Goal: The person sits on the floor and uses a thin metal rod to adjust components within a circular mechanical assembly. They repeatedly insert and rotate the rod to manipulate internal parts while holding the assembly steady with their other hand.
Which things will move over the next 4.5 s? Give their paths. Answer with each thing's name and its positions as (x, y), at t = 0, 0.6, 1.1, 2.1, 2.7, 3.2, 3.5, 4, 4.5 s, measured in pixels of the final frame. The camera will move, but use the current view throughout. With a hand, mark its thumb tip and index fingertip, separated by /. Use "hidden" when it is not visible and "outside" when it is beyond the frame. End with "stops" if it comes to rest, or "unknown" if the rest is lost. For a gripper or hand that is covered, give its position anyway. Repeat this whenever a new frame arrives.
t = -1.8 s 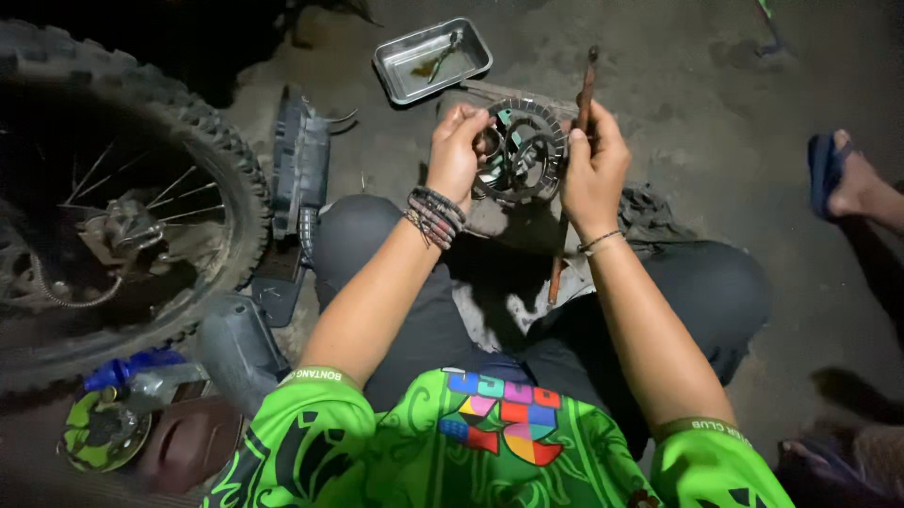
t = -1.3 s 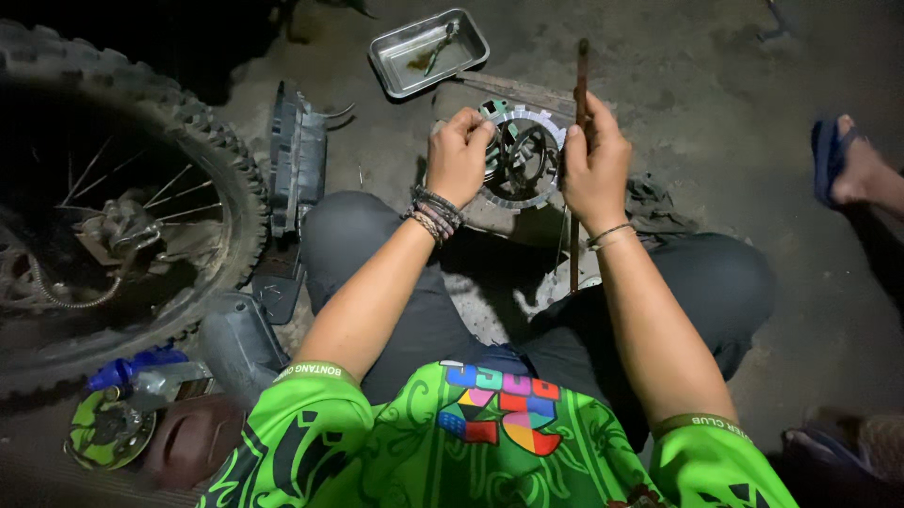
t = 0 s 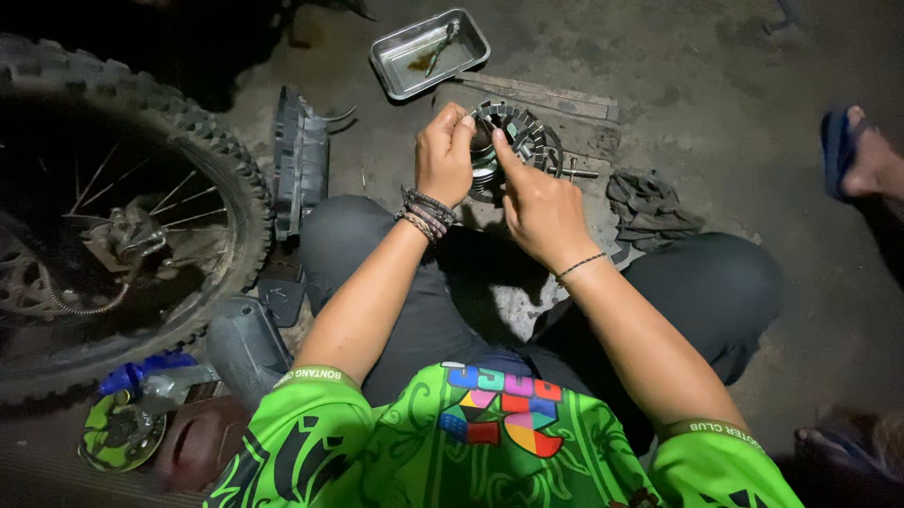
toothed clutch plate ring: (506, 150) (509, 156) (493, 146) (499, 154) (503, 155) (500, 150) (500, 155) (503, 159) (487, 151)
thin rusty orange metal blade: (493, 128) (492, 127) (489, 127) (494, 129) (494, 131) (492, 125) (490, 128) (493, 131) (540, 160)
right hand: (512, 194)/(493, 136) (512, 195)/(491, 136) (512, 197)/(489, 140) (511, 194)/(492, 139) (510, 193)/(494, 140) (508, 190)/(491, 135) (507, 190)/(488, 139) (508, 195)/(492, 142) (544, 173)/(536, 107)

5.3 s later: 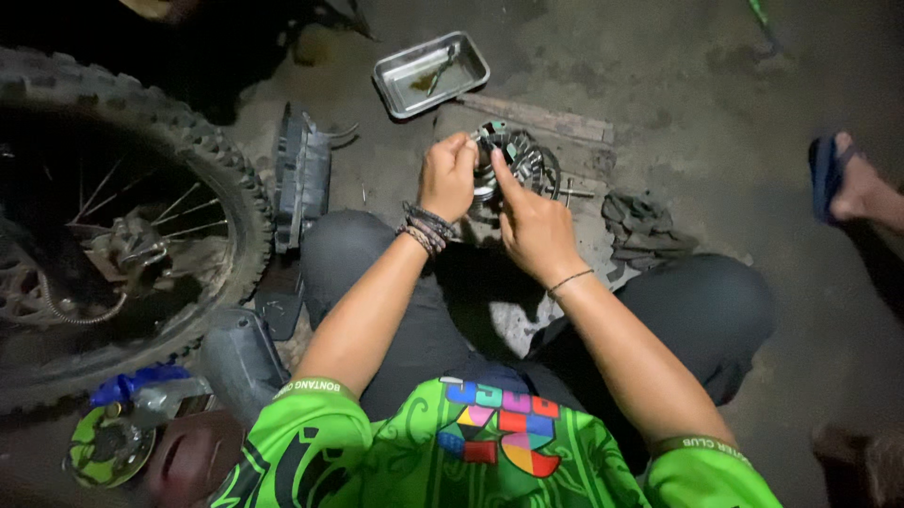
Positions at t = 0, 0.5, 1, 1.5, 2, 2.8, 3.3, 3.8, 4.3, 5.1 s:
thin rusty orange metal blade: (493, 144) (490, 148) (554, 192) (570, 225) (498, 153) (490, 157) (497, 152) (492, 155) (489, 157) (500, 151)
right hand: (508, 214)/(493, 156) (509, 212)/(488, 158) (547, 181)/(548, 113) (559, 178)/(568, 116) (514, 220)/(498, 157) (510, 222)/(488, 165) (510, 223)/(496, 161) (510, 222)/(491, 164) (509, 220)/(489, 166) (513, 222)/(501, 159)

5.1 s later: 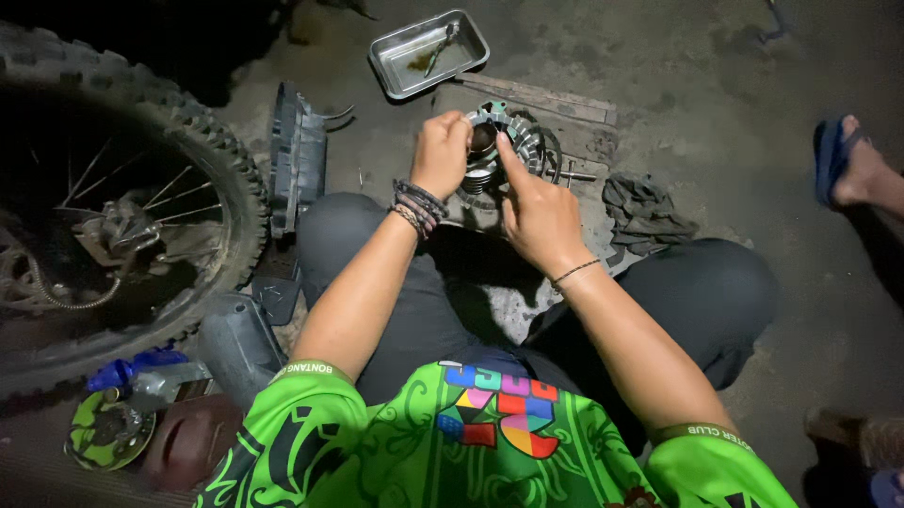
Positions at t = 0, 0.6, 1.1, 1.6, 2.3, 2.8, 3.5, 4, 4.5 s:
right hand: (512, 204)/(500, 138) (506, 205)/(487, 144) (512, 204)/(491, 147) (510, 203)/(493, 142) (508, 204)/(490, 145) (510, 203)/(490, 145) (506, 208)/(489, 142) (509, 200)/(483, 147) (511, 202)/(499, 137)

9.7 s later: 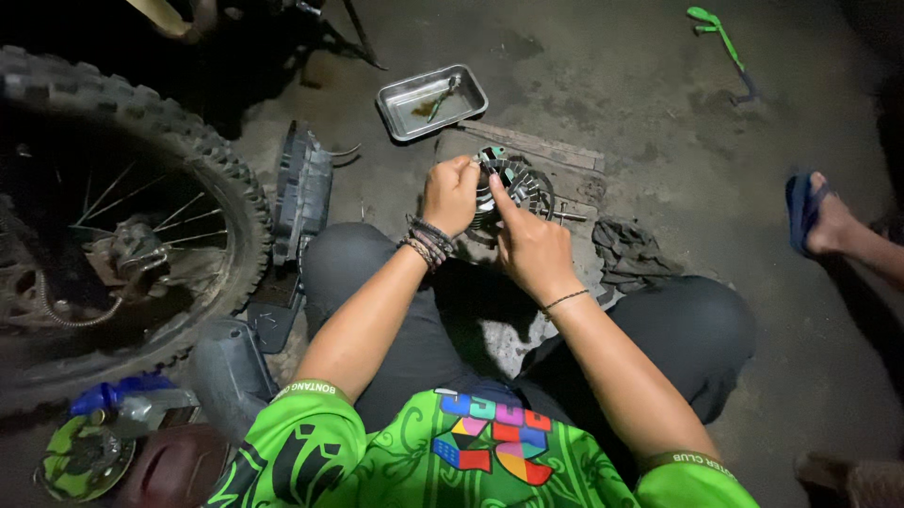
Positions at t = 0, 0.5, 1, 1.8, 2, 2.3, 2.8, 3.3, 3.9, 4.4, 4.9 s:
toothed clutch plate ring: (501, 199) (494, 189) (497, 193) (504, 199) (499, 195) (483, 189) (497, 195) (497, 201) (497, 202) (480, 183) (497, 194)
left hand: (473, 163)/(474, 182) (461, 157)/(461, 177) (467, 162)/(465, 183) (474, 167)/(477, 184) (468, 163)/(471, 181) (453, 157)/(455, 179) (467, 165)/(468, 184) (473, 166)/(471, 187) (474, 166)/(472, 186) (450, 154)/(451, 176) (467, 162)/(466, 184)

